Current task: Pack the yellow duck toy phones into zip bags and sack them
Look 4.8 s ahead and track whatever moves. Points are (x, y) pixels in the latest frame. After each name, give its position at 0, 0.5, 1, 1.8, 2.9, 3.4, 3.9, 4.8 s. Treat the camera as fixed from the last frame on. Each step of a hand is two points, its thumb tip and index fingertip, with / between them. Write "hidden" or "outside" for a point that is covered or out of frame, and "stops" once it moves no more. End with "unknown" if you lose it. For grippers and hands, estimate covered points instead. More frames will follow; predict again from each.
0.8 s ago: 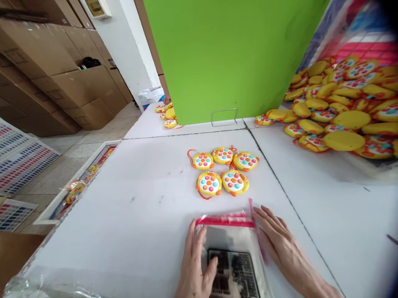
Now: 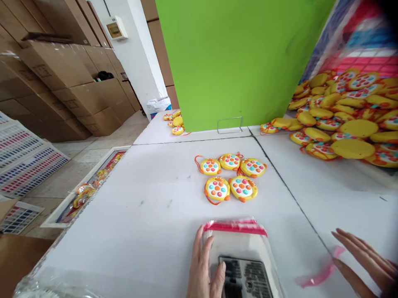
yellow duck toy phone: (243, 188) (238, 187) (240, 246) (243, 226) (248, 194) stops
yellow duck toy phone: (253, 167) (253, 167) (253, 167) (253, 167) (253, 167) (251, 166) (258, 189) (245, 213)
stack of clear plastic bags: (239, 263) (241, 244) stops
pink plastic strip: (322, 273) (312, 220) stops
left hand: (217, 262)/(212, 238) (226, 266)/(220, 242) (247, 226)/(242, 224) (248, 232)/(233, 205) (266, 264)/(263, 242) unknown
right hand: (342, 263)/(338, 236) (240, 197)/(237, 178) (264, 267)/(232, 222) (251, 224)/(247, 210) (255, 186)/(252, 180) (252, 174)/(248, 161) (262, 203)/(262, 182) (258, 207)/(247, 195)

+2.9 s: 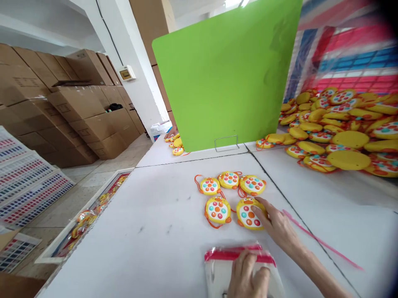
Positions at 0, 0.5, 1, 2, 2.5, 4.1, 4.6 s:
yellow duck toy phone: (252, 185) (251, 183) (256, 209) (245, 237) (246, 244) (261, 185) (258, 185)
right hand: (255, 205)/(254, 199) (253, 192)/(248, 178) (262, 224)/(259, 200) (257, 229)/(248, 215) (258, 232)/(244, 220) (266, 182)/(271, 177) (257, 227)/(241, 206)

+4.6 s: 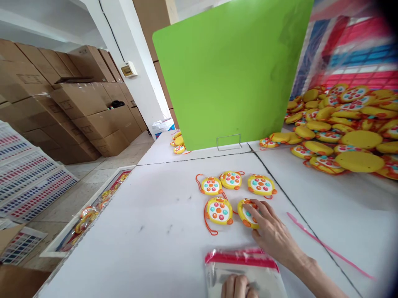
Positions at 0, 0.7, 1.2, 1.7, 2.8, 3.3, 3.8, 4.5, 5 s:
yellow duck toy phone: (251, 213) (262, 225) (277, 262) hidden (258, 276) outside outside outside outside
clear printed plastic bag: hidden (255, 297) (255, 297) outside outside outside outside outside outside
right hand: (260, 230)/(243, 207) (269, 226)/(260, 212) (291, 275)/(279, 238) unknown

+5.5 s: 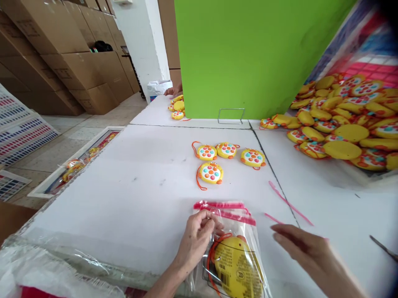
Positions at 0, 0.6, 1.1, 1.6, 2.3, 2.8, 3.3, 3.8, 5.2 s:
yellow duck toy phone: (237, 267) (242, 265) (149, 204) (20, 119) hidden hidden hidden hidden hidden
yellow duck toy phone: (211, 173) (211, 173) (211, 173) (211, 173) (226, 184) (259, 227) (263, 231) (243, 223) (229, 271)
clear printed plastic bag: (233, 259) (236, 263) (208, 243) (20, 119) hidden hidden hidden hidden hidden
clear printed plastic bag: hidden hidden hidden (219, 244) (219, 244) (219, 244) (226, 258) (226, 263) (218, 269)
left hand: (216, 220)/(220, 226) (212, 220)/(215, 222) (206, 242)/(205, 235) (130, 187)/(130, 177) (231, 234)/(233, 227) (225, 241)/(229, 227) (226, 234)/(230, 242) (215, 230)/(219, 232) (219, 224)/(221, 240)

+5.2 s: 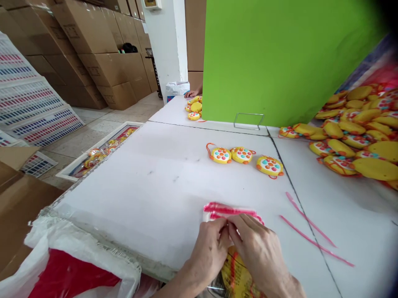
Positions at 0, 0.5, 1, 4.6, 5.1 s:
yellow duck toy phone: (239, 275) (248, 268) (247, 269) hidden hidden
clear printed plastic bag: (236, 267) (240, 259) (244, 263) hidden hidden
left hand: (231, 226)/(233, 242) (226, 217)/(226, 227) (227, 221)/(226, 226) unknown

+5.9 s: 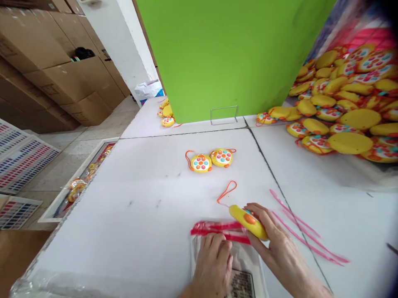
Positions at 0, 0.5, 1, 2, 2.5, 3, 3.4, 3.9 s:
yellow duck toy phone: (248, 222) (263, 272) outside (248, 247) (244, 250) (239, 252) (235, 254) (226, 289)
clear printed plastic bag: (228, 267) (228, 267) (228, 267) (228, 267) (230, 284) (231, 290) (231, 289) (230, 285)
left hand: (227, 256)/(234, 247) (230, 264)/(234, 248) outside (225, 261)/(229, 261) (227, 261)/(232, 259) (210, 266)/(216, 268) (203, 246)/(205, 256) (207, 239)/(210, 248)
right hand: (252, 228)/(245, 210) (264, 275)/(267, 251) outside (262, 250)/(251, 231) unknown

